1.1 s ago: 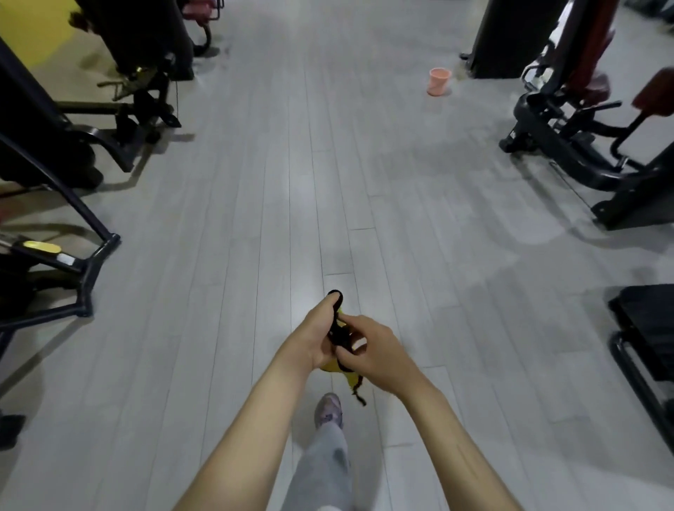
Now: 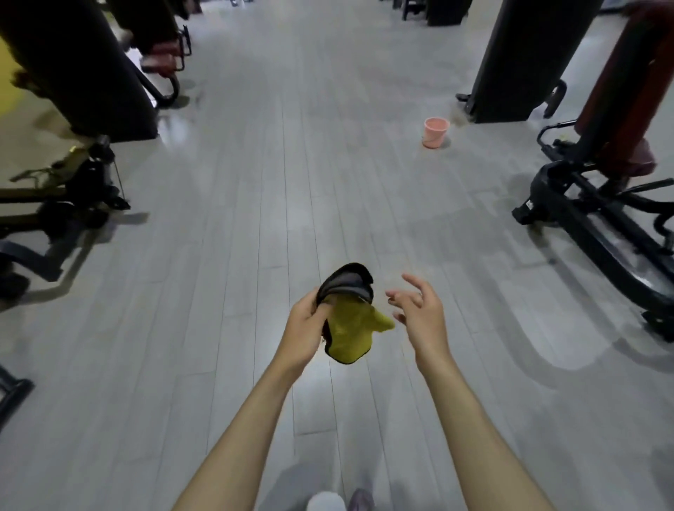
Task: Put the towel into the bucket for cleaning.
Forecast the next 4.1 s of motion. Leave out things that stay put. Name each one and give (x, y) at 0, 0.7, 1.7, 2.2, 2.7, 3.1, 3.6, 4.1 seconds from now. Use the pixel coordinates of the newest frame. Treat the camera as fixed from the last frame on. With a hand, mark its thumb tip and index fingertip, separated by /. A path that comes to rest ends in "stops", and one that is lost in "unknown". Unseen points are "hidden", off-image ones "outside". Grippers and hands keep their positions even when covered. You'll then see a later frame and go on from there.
yellow towel with black trim: (349, 316) (348, 173) (387, 76) (408, 50) (426, 31) (432, 44) (431, 81) (430, 119)
left hand: (330, 300)/(344, 298) (329, 150)/(337, 165) (372, 73)/(375, 69) (393, 48)/(398, 46) (414, 31)/(417, 27) (421, 45)/(422, 42) (422, 81)/(426, 76) (425, 115)/(428, 114)
right hand: (397, 294)/(401, 275) (369, 164)/(374, 159) (400, 73)/(401, 63) (419, 50)/(419, 48) (437, 32)/(438, 26) (440, 46)/(443, 41) (436, 85)/(438, 83) (436, 122)/(437, 121)

